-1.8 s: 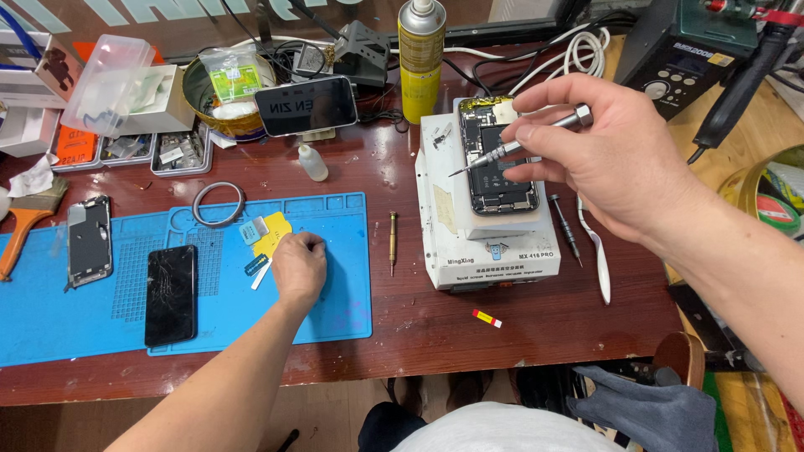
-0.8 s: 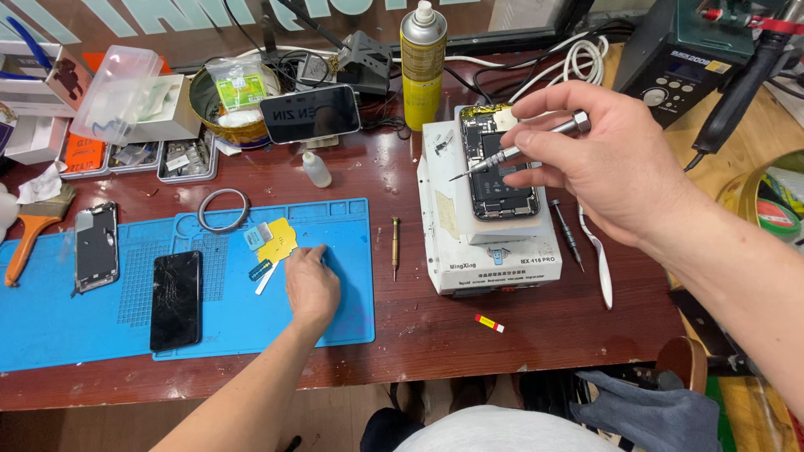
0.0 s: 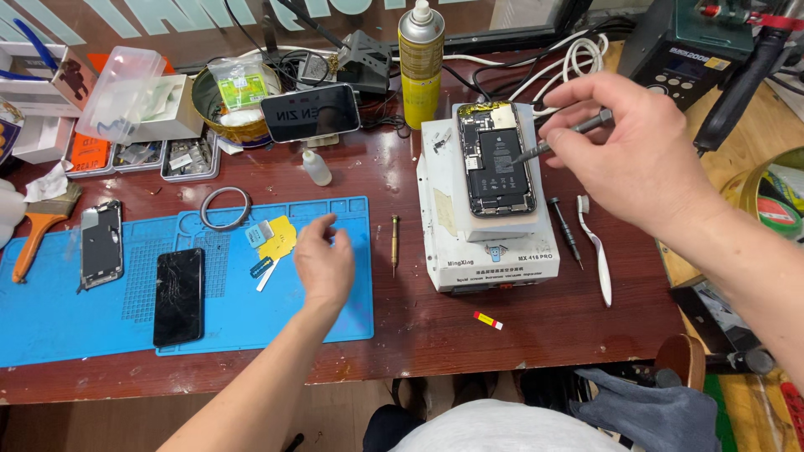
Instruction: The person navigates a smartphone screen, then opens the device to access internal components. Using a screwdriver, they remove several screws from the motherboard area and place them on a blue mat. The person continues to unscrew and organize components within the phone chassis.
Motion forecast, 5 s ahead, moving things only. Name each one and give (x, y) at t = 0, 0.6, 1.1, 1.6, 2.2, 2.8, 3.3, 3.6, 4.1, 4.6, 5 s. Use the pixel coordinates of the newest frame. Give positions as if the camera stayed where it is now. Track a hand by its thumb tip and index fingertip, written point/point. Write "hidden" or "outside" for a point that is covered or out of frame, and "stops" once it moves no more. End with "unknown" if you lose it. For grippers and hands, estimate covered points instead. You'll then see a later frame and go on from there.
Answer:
silver precision screwdriver: (555, 142) (530, 179) (528, 176) (529, 179) (496, 178) (497, 168) (508, 173) (517, 168) (514, 166) (527, 174) (527, 177)
left hand: (338, 231)/(333, 217) (482, 213)/(466, 192) (482, 216)/(470, 189) (482, 216)/(470, 189) (480, 216)/(472, 203) (474, 206)/(473, 196) (472, 207)/(474, 201) (475, 208)/(474, 199) (471, 207)/(468, 205) stops
right hand: (557, 132)/(548, 104) (529, 178)/(522, 150) (525, 177)/(519, 148) (518, 177)/(513, 154) (490, 190)/(497, 170) (489, 169)/(471, 162) (510, 174)/(486, 159) (518, 162)/(494, 145) (510, 157)/(498, 135) (528, 162)/(518, 142) (529, 166)/(518, 145)

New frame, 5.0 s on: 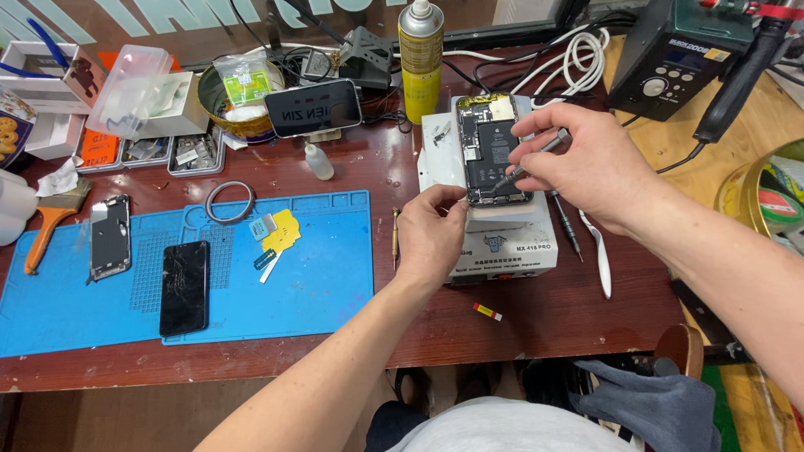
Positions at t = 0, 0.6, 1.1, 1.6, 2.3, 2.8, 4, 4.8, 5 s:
silver precision screwdriver: (523, 168) (524, 166) (521, 163) (523, 159) (511, 161) (512, 158) (525, 160) (547, 146) (534, 161)
left hand: (464, 199)/(463, 196) (470, 205)/(469, 193) (479, 204)/(472, 199) (340, 216)/(335, 215) (324, 233)/(326, 225) (325, 232)/(328, 225) (327, 228)/(319, 228) (307, 207)/(306, 213) (350, 195)/(351, 199)
right hand: (525, 158)/(514, 137) (526, 155)/(516, 134) (518, 153)/(509, 132) (522, 149)/(515, 129) (508, 152)/(503, 133) (507, 149)/(503, 129) (520, 147)/(517, 129) (542, 133)/(539, 111) (526, 152)/(523, 130)

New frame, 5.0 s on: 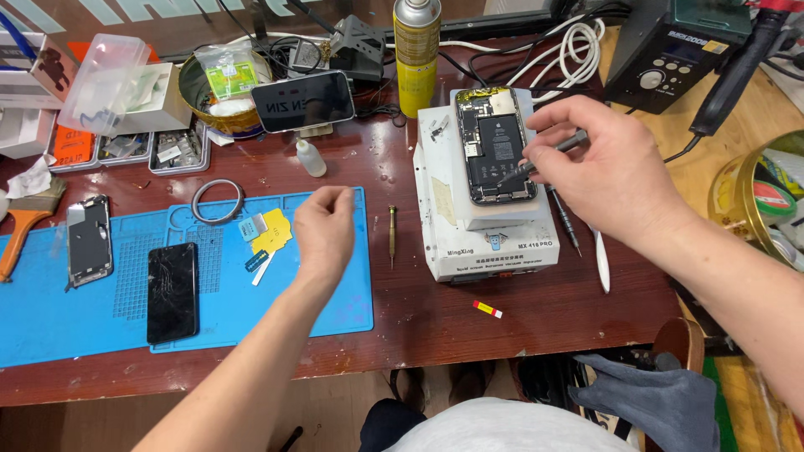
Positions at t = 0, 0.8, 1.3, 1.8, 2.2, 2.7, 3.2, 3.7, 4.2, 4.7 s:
silver precision screwdriver: (541, 159) (530, 170) (525, 172) (514, 171) (502, 158) (491, 165) (497, 170) (508, 167) (517, 161) (521, 159)
left hand: (349, 193)/(349, 197) (481, 207)/(465, 180) (482, 207)/(467, 181) (483, 207)/(469, 181) (483, 207)/(469, 181) (483, 204)/(474, 194) (481, 205)/(474, 190) (479, 205)/(476, 192) (483, 205)/(474, 192) (415, 210)/(411, 206)
right hand: (534, 150)/(531, 127) (526, 161)/(519, 138) (521, 164)/(516, 140) (503, 172)/(508, 151) (494, 178)/(490, 147) (496, 162)/(480, 152) (493, 175)/(476, 155) (507, 172)/(484, 153) (516, 154)/(496, 134) (521, 148)/(504, 134)

